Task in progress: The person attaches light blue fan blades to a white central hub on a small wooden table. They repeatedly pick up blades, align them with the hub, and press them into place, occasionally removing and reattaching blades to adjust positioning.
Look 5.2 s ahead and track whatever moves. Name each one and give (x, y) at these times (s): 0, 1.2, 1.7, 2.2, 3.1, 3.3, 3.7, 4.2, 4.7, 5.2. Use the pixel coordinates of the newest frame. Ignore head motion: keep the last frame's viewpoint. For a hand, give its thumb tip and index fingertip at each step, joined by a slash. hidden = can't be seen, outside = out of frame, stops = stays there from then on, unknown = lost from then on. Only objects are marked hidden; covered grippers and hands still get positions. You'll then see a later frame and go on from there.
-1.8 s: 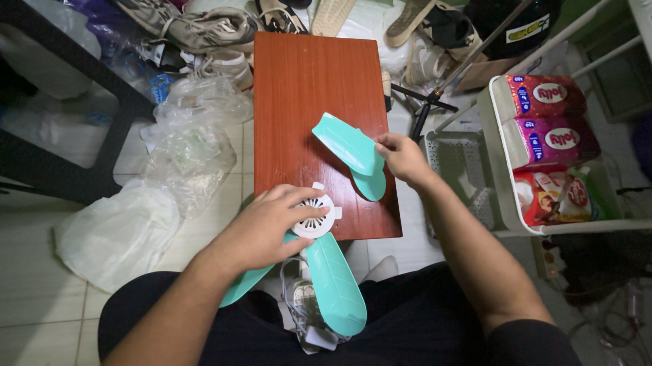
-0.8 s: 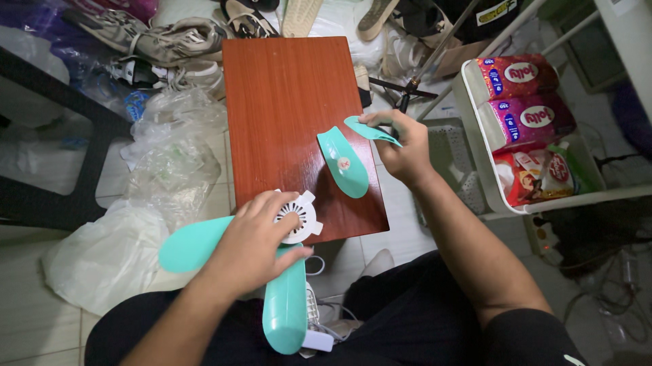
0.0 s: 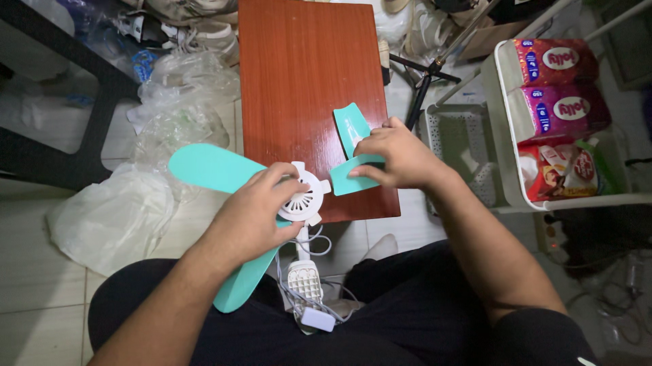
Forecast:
light blue fan blade: (214, 168) (213, 171) (219, 168) (218, 169) (221, 166) (221, 164) (223, 163) (257, 133) (284, 125) (282, 124)
light blue fan blade: (246, 279) (248, 282) (248, 281) (248, 281) (248, 280) (248, 279) (246, 279) (195, 222) (207, 192) (207, 191)
light blue fan blade: (354, 175) (353, 180) (356, 179) (358, 178) (355, 181) (353, 183) (352, 187) (366, 228) (361, 248) (360, 247)
light blue fan blade with round sticker: (354, 132) (354, 132) (354, 132) (354, 132) (354, 132) (354, 132) (354, 132) (354, 132) (355, 146) (366, 146)
left hand: (301, 226)/(307, 188) (302, 224)/(307, 191) (305, 225)/(311, 190) (306, 225)/(313, 190) (306, 225)/(314, 195) (306, 225)/(314, 201) (303, 227)/(313, 211) (304, 237)/(312, 202) stops
right hand: (354, 179)/(362, 162) (353, 184)/(361, 167) (356, 182)/(363, 166) (355, 181)/(361, 161) (354, 185)/(361, 168) (350, 187)/(355, 173) (346, 188)/(351, 177) (346, 220)/(354, 213) (344, 156)/(360, 114) (360, 146)/(369, 142)

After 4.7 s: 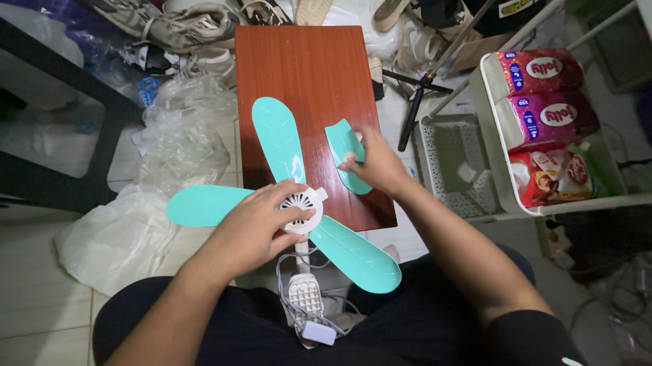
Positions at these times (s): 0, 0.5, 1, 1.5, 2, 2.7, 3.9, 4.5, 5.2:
light blue fan blade: (278, 139) (276, 138) (274, 138) (274, 138) (282, 135) (285, 135) (301, 137) (362, 175) (346, 265)
light blue fan blade: (207, 205) (207, 205) (205, 204) (206, 205) (211, 196) (205, 190) (217, 177) (293, 137) (368, 184)
light blue fan blade: (357, 255) (355, 254) (354, 253) (354, 253) (350, 257) (348, 259) (339, 268) (270, 288) (213, 176)
light blue fan blade with round sticker: (348, 157) (357, 156) (348, 171) (371, 156) (349, 178) (345, 186) (348, 194) (358, 256) (258, 274)
left hand: (301, 241)/(311, 215) (298, 240)/(307, 213) (295, 239)/(305, 212) (297, 239)/(305, 212) (296, 235)/(305, 206) (293, 237)/(306, 206) (293, 236)/(306, 209) (310, 251)/(313, 209) (281, 228)/(308, 208)
right hand: (340, 166)/(353, 125) (353, 156)/(362, 152) (343, 170)/(348, 165) (365, 144)/(335, 147) (346, 182)/(341, 167) (343, 191)/(340, 174) (338, 200)/(340, 189) (350, 234)/(361, 237) (344, 215)/(321, 182)

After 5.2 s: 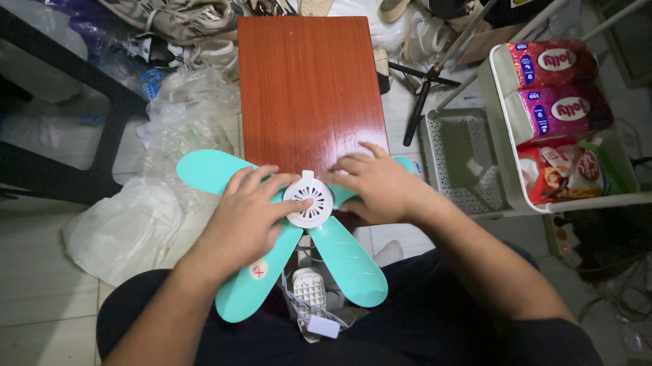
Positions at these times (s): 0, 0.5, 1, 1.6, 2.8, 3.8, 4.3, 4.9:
light blue fan blade: (348, 262) (332, 273) (317, 278) (314, 280) (306, 280) (311, 279) (314, 279) (291, 280)
light blue fan blade: (372, 180) (381, 195) (381, 205) (379, 205) (395, 195) (355, 161) (354, 153) (354, 153)
light blue fan blade: (214, 171) (231, 161) (237, 150) (239, 149) (240, 147) (243, 146) (244, 147) (257, 137)
light blue fan blade with round sticker: (258, 271) (237, 260) (218, 249) (212, 246) (203, 243) (207, 242) (208, 243) (210, 217)
left hand: (282, 224)/(310, 205) (293, 234)/(322, 192) (298, 218)/(315, 185) (300, 210)/(312, 190) (296, 206)/(310, 191) (296, 208)/(308, 185) (299, 215)/(310, 186) (257, 223)/(256, 193)
right hand: (347, 212)/(324, 178) (335, 222)/(327, 185) (326, 224)/(329, 188) (326, 224)/(327, 192) (340, 225)/(330, 197) (352, 143)/(357, 130) (316, 192)/(304, 155) (292, 226)/(276, 170)

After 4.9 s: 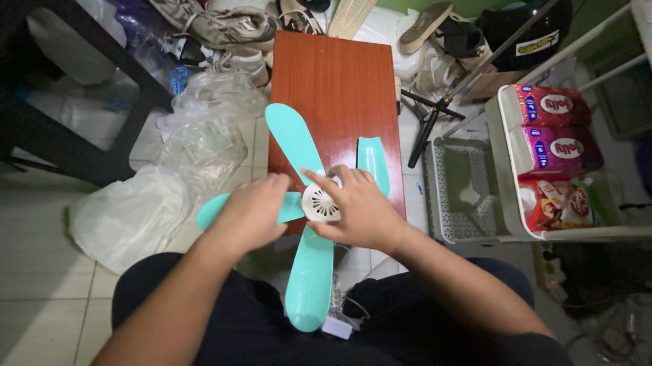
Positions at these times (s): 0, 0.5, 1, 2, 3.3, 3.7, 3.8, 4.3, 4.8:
white fan hub with clip and cord: (323, 201) (321, 204) (322, 203) (325, 206) (316, 203) (316, 212) stops
light blue fan blade: (311, 279) (327, 283) (334, 280) (336, 278) (333, 284) (335, 285) stops
light blue fan blade: (294, 141) (295, 145) (294, 146) (302, 145) (300, 127) (320, 154) (321, 161) (270, 150) (261, 155)
light blue fan blade with round sticker: (239, 210) (246, 218) (248, 218) (263, 209) (380, 165) (376, 169) stops
left hand: (279, 222)/(282, 193) (303, 221)/(291, 203) (298, 226)/(293, 199) (304, 211)/(274, 194) (369, 139)/(366, 126) (353, 130)/(347, 115) (325, 132)/(319, 127) (315, 172)/(298, 177) (316, 172)/(291, 177)
right hand: (315, 228)/(307, 174) (313, 224)/(307, 192) (317, 223)/(306, 195) (315, 220)/(313, 197) (311, 234)/(310, 204) (312, 229)/(302, 198) (312, 226)/(303, 196) (300, 235)/(317, 180) (298, 229)/(314, 191)

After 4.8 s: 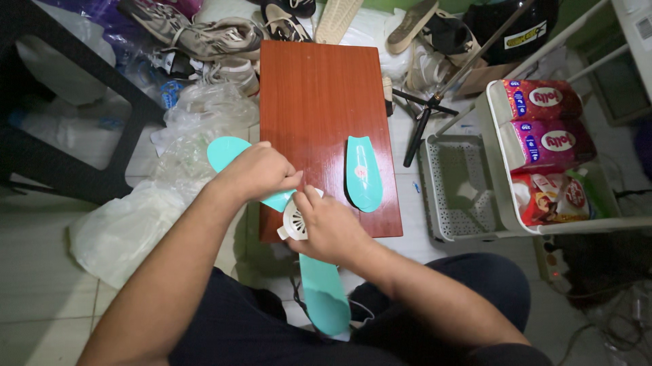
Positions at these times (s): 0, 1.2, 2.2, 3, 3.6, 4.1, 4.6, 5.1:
white fan hub with clip and cord: (296, 221) (306, 222) (310, 217) (315, 210) (308, 214) (307, 213) (315, 208) (315, 214)
light blue fan blade: (325, 293) (332, 292) (328, 287) (269, 261) (239, 237) (236, 236) (230, 240) (243, 180)
light blue fan blade: (239, 166) (269, 158) (293, 141) stops
left hand: (300, 178)/(276, 184) (265, 137)/(263, 132) (273, 125)/(270, 123) (296, 262)/(290, 224) (295, 232)/(285, 212) (291, 233)/(285, 213) (292, 242)/(281, 219) (243, 152)/(244, 122)
right hand: (284, 235)/(298, 197) (298, 240)/(306, 200) (294, 237)/(297, 187) (299, 230)/(300, 174) (305, 235)/(297, 204) (305, 234)/(296, 201) (309, 225)/(305, 197) (313, 236)/(307, 208)

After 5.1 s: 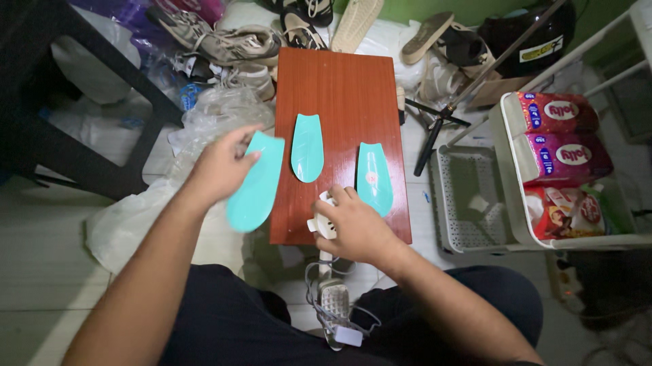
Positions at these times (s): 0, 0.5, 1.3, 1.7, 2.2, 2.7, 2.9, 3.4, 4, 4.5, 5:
light blue fan blade: (256, 183) (306, 145) stops
light blue fan blade with round sticker: (374, 178) (374, 178) (374, 178) (374, 178) (374, 178) (374, 178) (372, 182) (381, 173) (391, 166) (385, 178) (409, 183)
left hand: (258, 155)/(260, 126) (301, 122)/(295, 102) (304, 134)/(298, 113) (309, 227)/(323, 191) (343, 253)/(332, 193) (314, 259)/(326, 203) (319, 260)/(326, 203) (329, 253)/(337, 202) (322, 251)/(329, 202) stops
right hand: (321, 241)/(317, 213) (321, 240)/(318, 212) (322, 238)/(317, 207) (324, 243)/(317, 203) (326, 225)/(336, 197) (371, 179)/(388, 159) (370, 185)/(390, 166) (386, 169)/(393, 162) (395, 168)/(399, 160) (385, 181)/(388, 181) (405, 167)/(384, 160)

